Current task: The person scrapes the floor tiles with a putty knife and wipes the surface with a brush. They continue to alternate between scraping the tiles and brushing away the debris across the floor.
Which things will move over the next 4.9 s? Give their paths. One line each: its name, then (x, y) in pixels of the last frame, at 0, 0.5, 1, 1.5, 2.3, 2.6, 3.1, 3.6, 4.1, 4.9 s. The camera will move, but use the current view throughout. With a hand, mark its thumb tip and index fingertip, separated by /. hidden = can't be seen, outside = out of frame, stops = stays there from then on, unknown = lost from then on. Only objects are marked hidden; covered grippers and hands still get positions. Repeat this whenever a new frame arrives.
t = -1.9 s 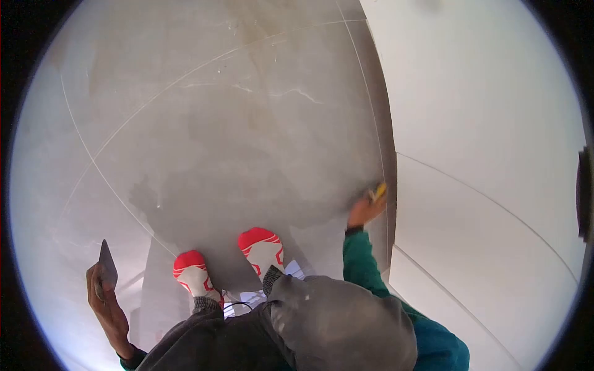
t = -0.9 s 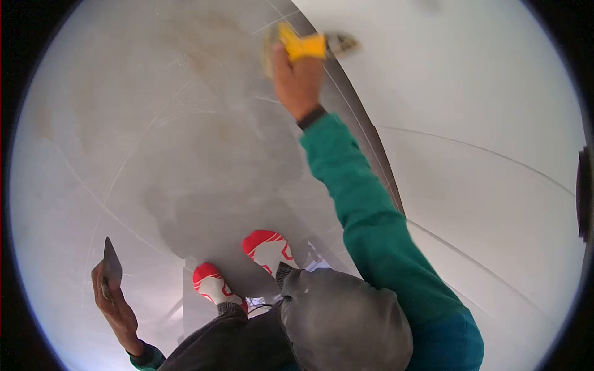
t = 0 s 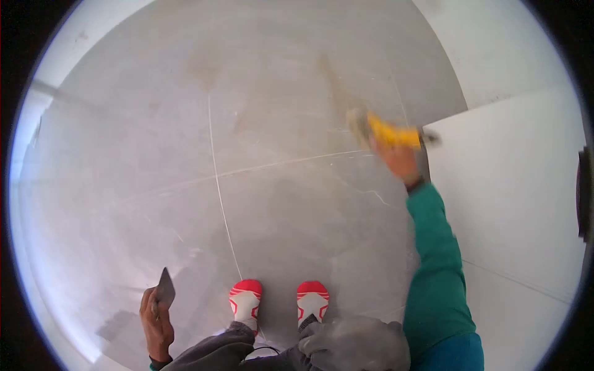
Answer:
yellow-handled paintbrush: (388, 134) (339, 83) (236, 117) (227, 248) (275, 107) (396, 237) (366, 347) (394, 310) (393, 64) (347, 170)
metal putty knife: (164, 291) (153, 315) (157, 328) (159, 328) (186, 199) (252, 238) (289, 111) (191, 37) (133, 29) (95, 126)
left hand: (163, 302)/(163, 291) (150, 324)/(152, 316) (154, 337)/(159, 329) (151, 336)/(158, 333) (183, 217)/(189, 207) (252, 250)/(268, 240) (273, 122)/(284, 115) (181, 49)/(193, 36) (121, 35)/(123, 31) (90, 127)/(95, 125)
right hand: (370, 147)/(373, 136) (336, 98)/(348, 93) (241, 142)/(245, 133) (239, 247)/(236, 242) (288, 117)/(288, 108) (376, 234)/(384, 225) (354, 323)/(364, 320) (386, 298)/(386, 304) (378, 75)/(379, 77) (348, 169)/(336, 158)

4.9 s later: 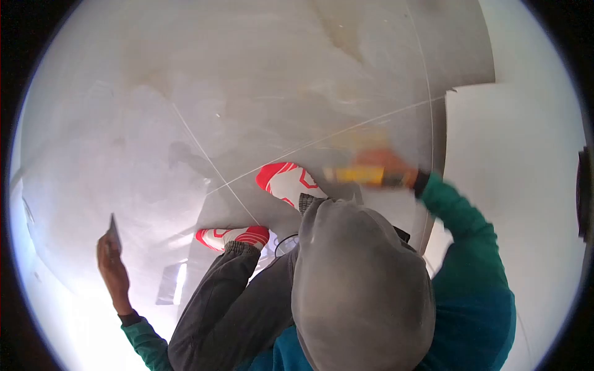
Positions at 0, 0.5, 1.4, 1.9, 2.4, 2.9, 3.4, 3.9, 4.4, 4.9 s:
yellow-handled paintbrush: (364, 174) outside (206, 183) (186, 207) (96, 87) (94, 46) (138, 145) (215, 139) (207, 77) outside
metal putty knife: (113, 237) (110, 265) (144, 300) (147, 301) (140, 309) (137, 319) (132, 309) (135, 305) (123, 313) (118, 307)
left hand: (112, 244)/(111, 233) (110, 277)/(106, 268) (144, 307)/(143, 301) (147, 308)/(146, 302) (139, 316)/(138, 310) (136, 323)/(137, 317) (132, 314)/(131, 308) (132, 313)/(135, 307) (122, 323)/(122, 313) (117, 316)/(117, 308)
right hand: (364, 170)/(352, 162) outside (203, 170)/(199, 161) (186, 195)/(183, 190) (105, 105)/(108, 95) (100, 65)/(103, 56) (147, 149)/(150, 139) (214, 130)/(212, 117) (210, 99)/(211, 79) outside

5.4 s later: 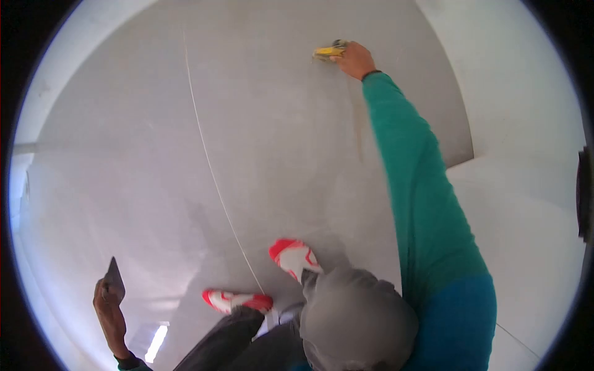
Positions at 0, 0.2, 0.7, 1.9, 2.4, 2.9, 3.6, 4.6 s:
yellow-handled paintbrush: (330, 51) (358, 82) (374, 158) (235, 275) (214, 83) (170, 121) (145, 302) (178, 128)
metal putty knife: (113, 281) (121, 288) (129, 286) (120, 295) (134, 305) (245, 290) (251, 297) outside
left hand: (108, 289)/(110, 285) (118, 298)/(119, 295) (124, 287)/(127, 288) (117, 296)/(119, 297) (131, 308)/(137, 305) (238, 290)/(245, 286) (245, 300)/(254, 299) outside
right hand: (335, 64)/(342, 59) (351, 90)/(355, 81) (362, 158)/(361, 156) (245, 266)/(236, 258) (207, 100)/(213, 88) (177, 134)/(160, 115) (156, 309)/(148, 307) (181, 137)/(184, 128)

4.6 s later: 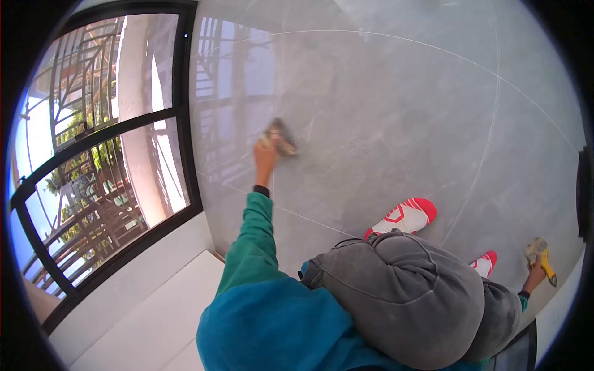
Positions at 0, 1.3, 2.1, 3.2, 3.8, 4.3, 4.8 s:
yellow-handled paintbrush: (543, 259) (524, 183) (528, 300) (567, 150) (556, 245) (568, 249) (525, 327)
metal putty knife: (279, 138) (414, 123) (429, 110) (530, 290) (539, 292) (545, 301) (543, 313)
left hand: (282, 136)/(277, 143) (409, 105)/(408, 110) (436, 86)/(431, 91) (544, 296)/(534, 288) (551, 292)/(545, 290) (551, 303)/(549, 300) unknown
right hand: (540, 255)/(540, 256) (517, 187)/(521, 180) (526, 294)/(528, 293) (563, 164)/(565, 152) (556, 245)/(558, 240) (559, 255)/(560, 251) (523, 316)/(522, 316)

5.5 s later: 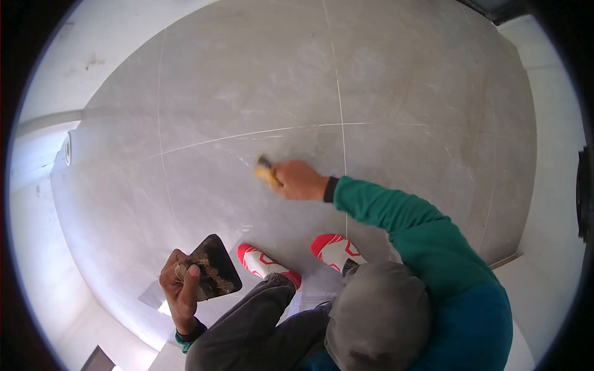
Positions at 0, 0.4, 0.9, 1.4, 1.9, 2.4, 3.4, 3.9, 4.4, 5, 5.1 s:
yellow-handled paintbrush: (266, 172) (270, 121) (375, 192) (371, 169) (363, 192) (420, 194) (465, 72) (452, 136) (364, 9) (257, 97) (316, 41)
metal putty knife: (211, 269) (211, 263) (207, 278) (213, 265) (212, 261) (208, 258) (228, 245) (222, 216) (226, 194) (269, 202) (267, 201)
left hand: (194, 267)/(192, 281) (197, 261)/(198, 272) (191, 273)/(195, 283) (196, 260)/(194, 275) (196, 257)/(193, 272) (193, 251)/(190, 266) (207, 246)/(198, 263) (208, 212)/(196, 225) (216, 187)/(227, 186) (260, 204)/(259, 211) (259, 201)/(257, 209)
right hand: (279, 169)/(284, 164) (288, 136)/(291, 131) (375, 185)/(377, 166) (371, 155)/(375, 147) (373, 177)/(370, 163) (421, 193)/(422, 179) (458, 72)/(461, 74) (446, 132)/(444, 133) (346, 15)/(343, 0) (248, 109)/(253, 103) (301, 58)/(312, 55)

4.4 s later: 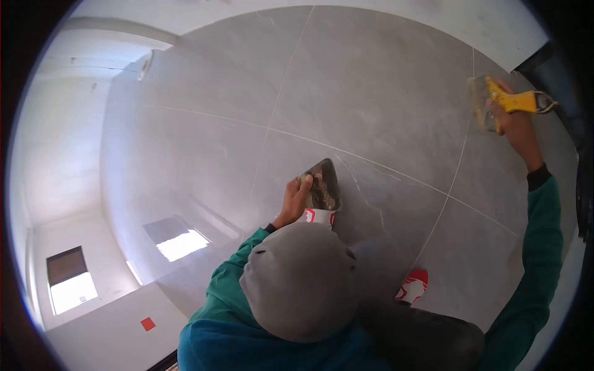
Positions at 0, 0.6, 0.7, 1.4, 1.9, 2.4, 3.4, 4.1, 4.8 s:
yellow-handled paintbrush: (509, 101) (383, 113) (452, 92) (468, 90) (449, 75) (308, 93) (444, 45) (442, 40) (381, 28)
metal putty knife: (320, 186) (349, 210) stops
left hand: (315, 177)/(324, 179) (341, 207)/(336, 212) (342, 205)/(335, 210) (343, 205)/(333, 211) (342, 202)/(333, 208) (342, 205)/(334, 209) (341, 204)/(332, 208) (339, 210)/(331, 211) (341, 210)/(332, 212)
right hand: (495, 99)/(496, 80) (370, 120)/(376, 116) (434, 99)/(443, 102) (449, 98)/(459, 103) (433, 82)/(443, 83) (312, 104)/(319, 102) (430, 46)/(436, 41) (430, 38)/(437, 35) (371, 33)/(373, 29)

